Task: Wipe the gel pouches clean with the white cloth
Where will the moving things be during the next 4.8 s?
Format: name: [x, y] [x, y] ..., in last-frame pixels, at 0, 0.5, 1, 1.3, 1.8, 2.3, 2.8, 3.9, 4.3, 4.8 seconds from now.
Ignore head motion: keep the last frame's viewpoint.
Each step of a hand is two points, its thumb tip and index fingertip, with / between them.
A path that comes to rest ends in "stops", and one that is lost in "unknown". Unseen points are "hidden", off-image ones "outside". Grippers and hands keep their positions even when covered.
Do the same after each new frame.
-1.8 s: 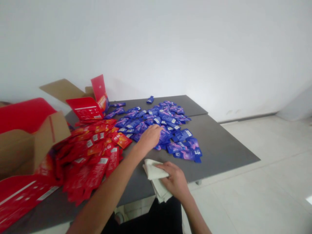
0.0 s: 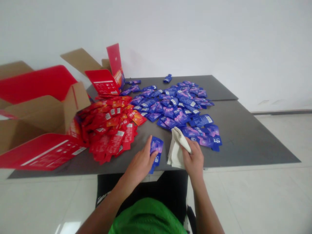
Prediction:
white cloth: [178, 147] [167, 144] [158, 140] [154, 153] [156, 148] [158, 144] [160, 140] [157, 143] [159, 139] [156, 145]
left hand: [156, 152]/[151, 137] [152, 178]/[157, 171] [149, 178]/[156, 171] [149, 177]/[155, 172] [149, 175]/[155, 171] [149, 175]/[156, 171] stops
right hand: [184, 146]/[182, 137] [172, 148]/[165, 139] [165, 143]/[156, 135] [161, 151]/[153, 144] [163, 149]/[154, 141] [165, 146]/[156, 138] [166, 143]/[158, 135] [165, 147]/[155, 138] [166, 141]/[158, 133] [164, 145]/[156, 137]

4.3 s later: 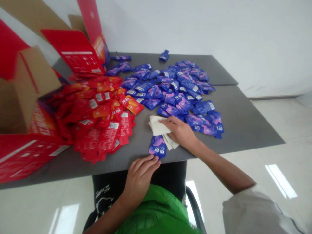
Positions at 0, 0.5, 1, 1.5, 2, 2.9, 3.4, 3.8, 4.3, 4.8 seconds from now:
white cloth: [161, 130] [158, 136] [157, 144] [188, 141] [196, 143] [155, 142] [154, 142] [154, 157] [155, 151] [155, 148]
blue gel pouch: [158, 144] [157, 148] [158, 154] [162, 142] [159, 132] [156, 154] [156, 153] [157, 136] [157, 132] [157, 131]
left hand: [155, 167]/[161, 163] [155, 167]/[161, 163] [154, 167]/[160, 164] [167, 155]/[163, 141] [155, 141]/[156, 132] [155, 171]/[162, 164] [155, 168]/[161, 164] stops
right hand: [170, 131]/[160, 122] [166, 135]/[157, 127] [164, 143]/[154, 136] [195, 142]/[189, 130] [202, 143]/[199, 134] [162, 139]/[151, 133] [161, 140]/[151, 134] [163, 149]/[151, 143] [163, 146]/[152, 141] [162, 145]/[151, 139]

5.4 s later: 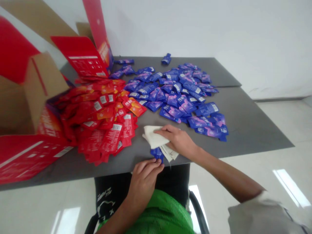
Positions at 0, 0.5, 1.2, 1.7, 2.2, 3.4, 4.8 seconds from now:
white cloth: [158, 140] [191, 144] [198, 169] [207, 176] [213, 170] [195, 168] [205, 170]
blue gel pouch: [157, 152] [160, 141] [161, 132] [201, 115] [233, 102] [229, 100] [229, 100]
blue gel pouch: [197, 122] [197, 122] [197, 122] hidden hidden [200, 124] [156, 144]
left hand: [158, 170]/[164, 166] [170, 151]/[160, 138] [171, 125]/[167, 138] unknown
right hand: [166, 140]/[155, 133] [198, 146]/[192, 134] [200, 164]/[191, 158] [207, 178]/[193, 171] [210, 178]/[197, 172] [198, 168]/[187, 163] [203, 165]/[194, 164]

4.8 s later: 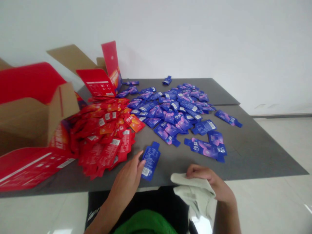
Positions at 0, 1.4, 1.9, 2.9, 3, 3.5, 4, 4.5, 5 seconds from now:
white cloth: [196, 194] [154, 148] [154, 146] [151, 156] [144, 177] [145, 175] [145, 175] [143, 177] [164, 149]
blue gel pouch: [150, 161] [148, 163] [150, 163] [147, 169] [153, 154] [154, 152] [153, 152] [153, 153] [149, 161]
left hand: [143, 162]/[143, 152] [146, 187]/[150, 180] [145, 187]/[149, 179] [146, 187]/[149, 181] [146, 186]/[147, 184] [145, 186]/[147, 183] [146, 186]/[147, 185] [145, 186]/[146, 187] [148, 183]/[150, 173]
right hand: [193, 188]/[186, 187] [162, 151]/[152, 142] [162, 149]/[153, 140] [161, 158]/[149, 148] [154, 171]/[142, 165] [153, 171]/[142, 164] [153, 173]/[143, 166] [153, 174]/[141, 167] [172, 152]/[162, 139]

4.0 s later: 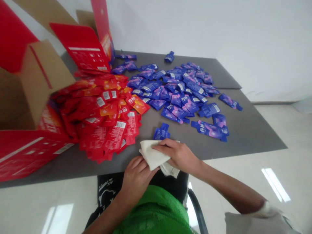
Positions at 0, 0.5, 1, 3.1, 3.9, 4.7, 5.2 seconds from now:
white cloth: [156, 156] [155, 158] [176, 131] [201, 170] [201, 176] [201, 175] [209, 178]
blue gel pouch: [161, 135] [161, 136] [158, 143] [232, 101] stops
blue gel pouch: [177, 112] [177, 112] [177, 112] [177, 112] [180, 114] [182, 112] [172, 150]
left hand: [158, 166]/[158, 165] [157, 166]/[157, 167] [162, 163]/[163, 154] [250, 110]/[248, 114] [173, 120]/[182, 110] [183, 116]/[187, 115] [174, 131]/[170, 128]
right hand: [164, 154]/[153, 148] [164, 155]/[152, 149] [183, 134]/[175, 121] [210, 176]/[195, 173] [204, 175]/[192, 170] [204, 173]/[192, 169] [209, 175]/[198, 172]

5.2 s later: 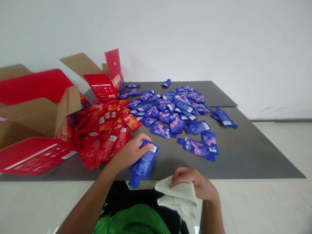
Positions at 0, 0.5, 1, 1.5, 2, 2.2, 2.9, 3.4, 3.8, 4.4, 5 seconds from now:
white cloth: [178, 196] [174, 174] [141, 170] [145, 164] [149, 154] [145, 157] [148, 156] [152, 147] [154, 145] [143, 161] [138, 175]
blue gel pouch: [145, 162] [146, 158] [148, 150] [148, 147] [140, 163] [140, 168] [139, 163] [141, 158] [142, 156] [147, 144] [146, 151]
left hand: [151, 145]/[150, 142] [147, 170]/[149, 160] [137, 189]/[145, 182] [137, 189]/[144, 182] [136, 187]/[144, 182] [136, 187]/[144, 183] [136, 187]/[144, 182] [136, 185]/[144, 181] [136, 185]/[144, 182] [137, 186]/[144, 184] [137, 185]/[143, 184]
right hand: [177, 192]/[169, 189] [175, 171]/[171, 171] [149, 164]/[140, 158] [154, 160]/[144, 153] [158, 155]/[148, 147] [155, 159]/[145, 150] [157, 158]/[146, 150] [159, 153]/[148, 143] [160, 152]/[150, 142] [154, 160]/[143, 151] [149, 167]/[139, 160]

